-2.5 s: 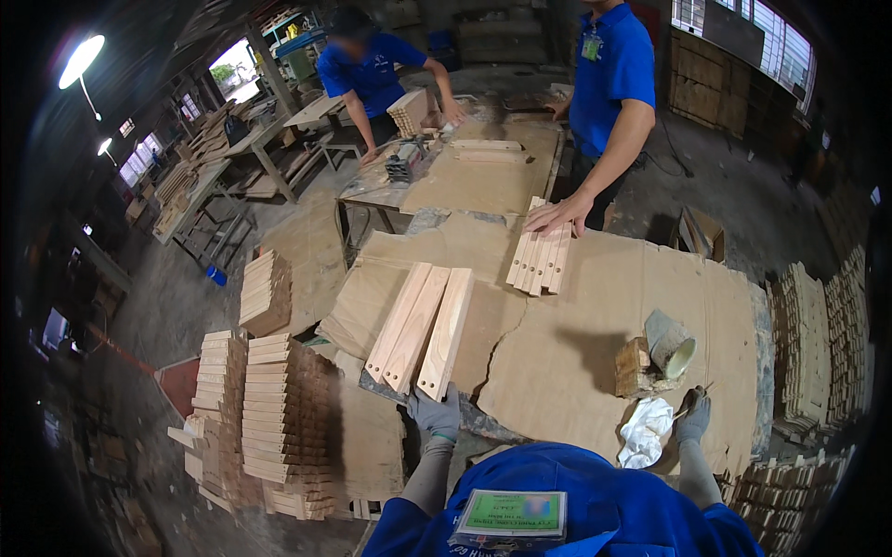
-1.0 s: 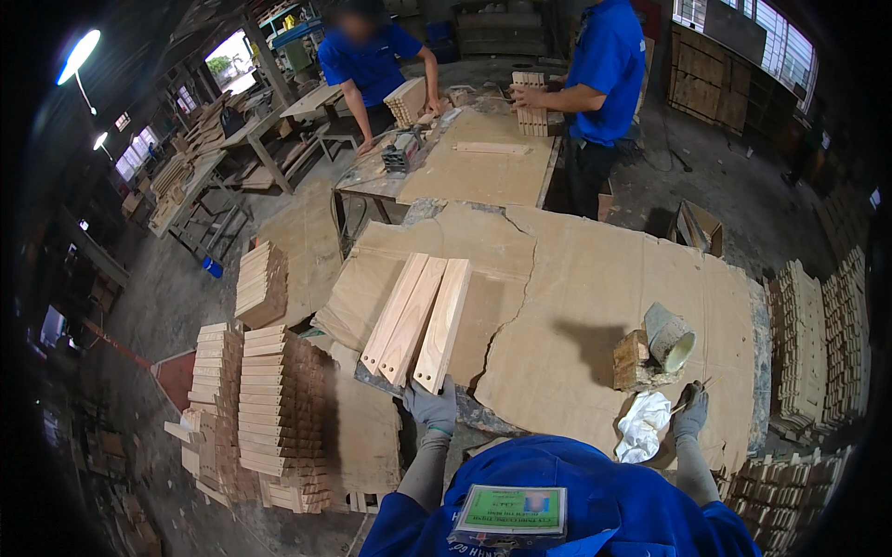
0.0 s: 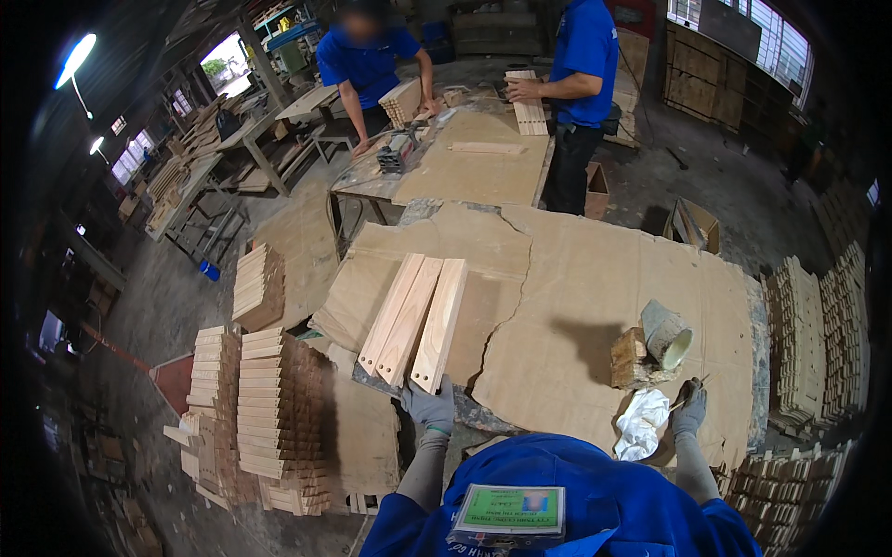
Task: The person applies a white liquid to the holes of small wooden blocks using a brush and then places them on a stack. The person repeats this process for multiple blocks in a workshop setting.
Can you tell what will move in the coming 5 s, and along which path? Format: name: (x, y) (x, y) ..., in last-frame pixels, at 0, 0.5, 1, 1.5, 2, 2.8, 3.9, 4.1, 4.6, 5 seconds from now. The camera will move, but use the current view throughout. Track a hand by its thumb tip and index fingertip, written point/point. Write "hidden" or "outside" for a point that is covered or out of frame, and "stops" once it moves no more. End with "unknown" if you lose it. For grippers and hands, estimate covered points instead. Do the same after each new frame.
bundle of drilled wooden slats: (439, 326) (440, 325) (439, 325) (440, 325) (440, 325) (440, 326) (440, 324) (439, 325) (435, 346) (442, 344)
left hand: (444, 378)/(407, 376) (445, 378)/(408, 374) (445, 378)/(407, 375) (445, 378)/(408, 377) (444, 378)/(408, 376) (444, 378)/(406, 376) (445, 378)/(409, 377) (445, 378)/(407, 377) (442, 401)/(405, 390) (444, 400)/(403, 374)

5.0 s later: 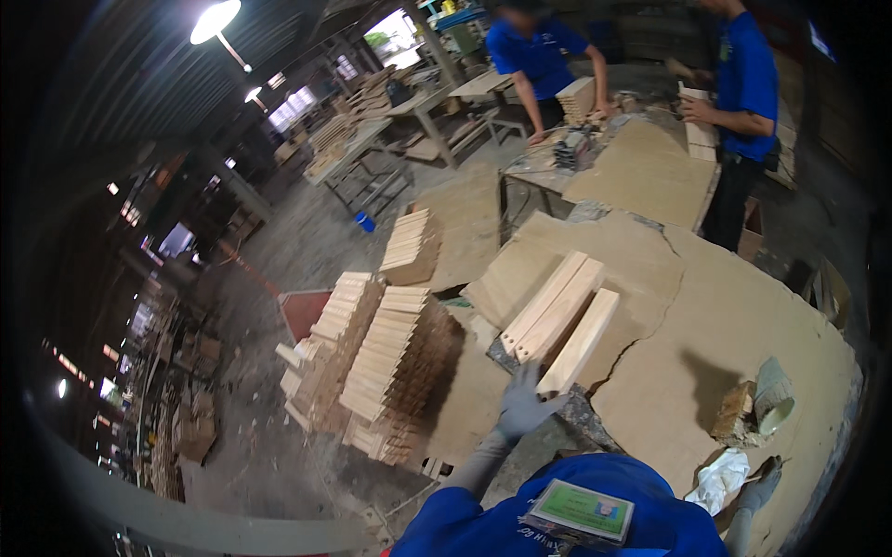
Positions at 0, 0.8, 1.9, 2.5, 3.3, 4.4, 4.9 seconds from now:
thin wooden glue stick: (764, 475) (766, 469) (734, 391) (721, 395) (788, 481) (737, 484) (747, 467)
bundle of drilled wooden slats: (578, 344) (578, 357) (643, 356) (681, 398) (700, 384) (732, 388) (729, 385)
left hand: (562, 397)/(534, 362) (579, 362)/(557, 358) (625, 354)/(646, 382) (654, 447)/(683, 379) (685, 424)/(706, 368) (723, 412)/(734, 396) (713, 422)/(733, 382)
right hand: (767, 470)/(774, 460) (767, 466)/(774, 457) (720, 382)/(721, 352) (663, 426)/(729, 363) (788, 470)/(791, 460) (735, 468)/(743, 456) (745, 454)/(750, 443)

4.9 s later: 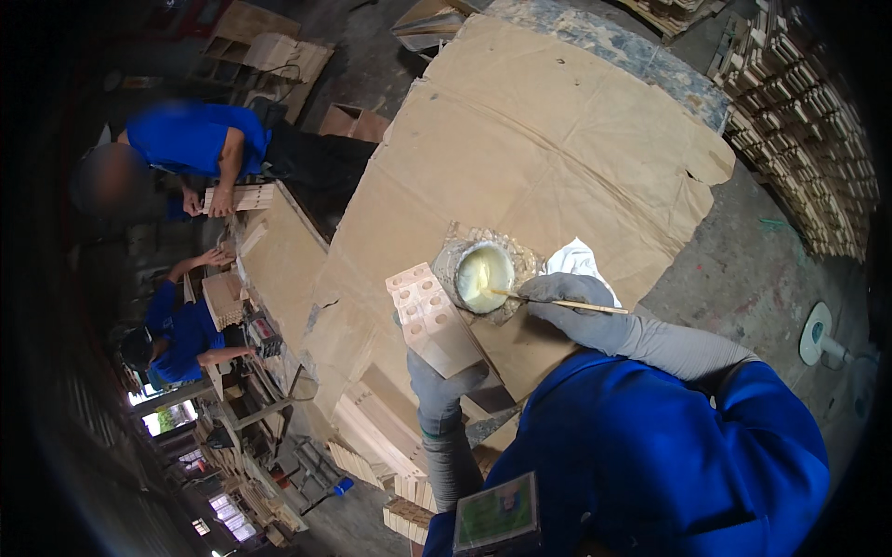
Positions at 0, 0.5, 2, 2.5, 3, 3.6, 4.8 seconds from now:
thin wooden glue stick: (557, 302) (559, 274) (477, 241) (447, 261) (464, 237) (477, 229) (547, 252)
bundle of drilled wooden slats: (442, 334) (424, 356) (483, 397) (494, 392) (489, 388) (474, 383) (427, 385)
left hand: (479, 366)/(444, 319) (469, 389)/(437, 350) (521, 447)/(463, 370) (519, 443)/(472, 369) (512, 432)/(469, 366) (510, 424)/(459, 366) (469, 418)/(421, 367)
right hand: (535, 316)/(526, 295) (539, 280)/(534, 275) (442, 296)/(468, 279) (426, 321)/(463, 305) (428, 285)/(452, 275) (455, 270)/(474, 261) (536, 263)/(534, 257)

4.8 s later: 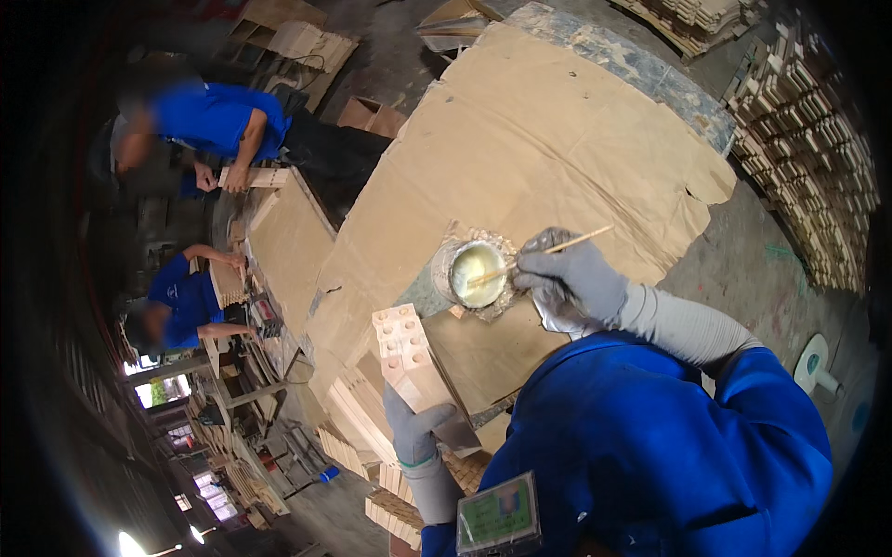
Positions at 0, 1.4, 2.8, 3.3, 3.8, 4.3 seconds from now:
thin wooden glue stick: (541, 255) (474, 247) (559, 331) (559, 321) (512, 239) (474, 275)
bundle of drilled wooden slats: (417, 370) (473, 382) (444, 325) (441, 326) (446, 374) (470, 375)
left hand: (453, 406)/(413, 354) (501, 433)/(461, 360) (471, 354)/(433, 300) (467, 356)/(440, 308) (476, 418)/(432, 354) (501, 421)/(457, 354)
right hand: (528, 265)/(528, 259) (442, 283)/(471, 278) (528, 329)/(521, 319) (525, 326)/(521, 310) (494, 241)/(505, 248) (454, 314)/(474, 307)

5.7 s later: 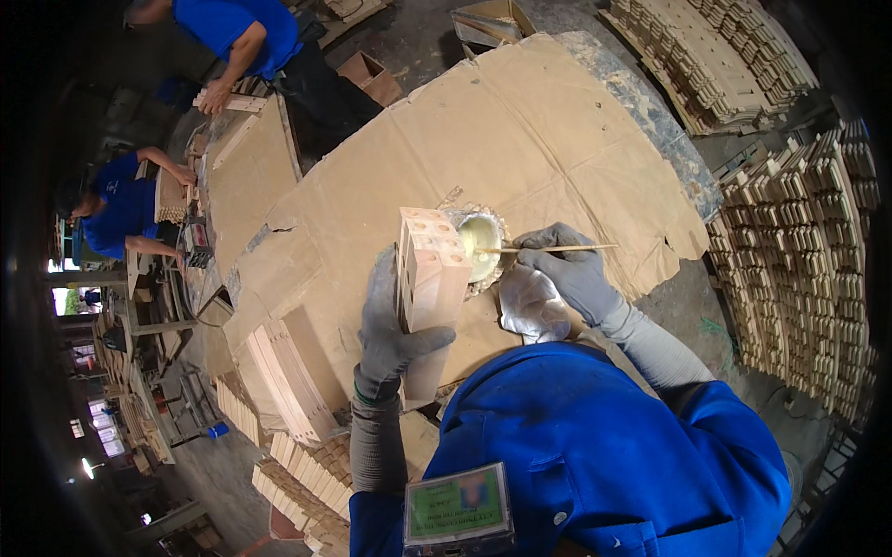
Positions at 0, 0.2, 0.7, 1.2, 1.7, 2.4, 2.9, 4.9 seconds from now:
thin wooden glue stick: (546, 249) (560, 262) (532, 216) (518, 245) (521, 241) (513, 256) (537, 242) (606, 101)
bundle of drilled wooden slats: (429, 292) (427, 294) (437, 349) (456, 355) (456, 354) (456, 353) (448, 359) (322, 238)
left hand: (458, 336)/(417, 246) (455, 336)/(417, 251) (457, 406)/(411, 319) (470, 414)/(426, 322) unknown
right hand: (527, 255)/(525, 244) (540, 263)/(538, 260) (518, 210)/(520, 215) (476, 284)/(482, 274) (479, 281)/(484, 271) (471, 309)/(474, 295) (497, 281)/(503, 269) (606, 86)/(597, 86)

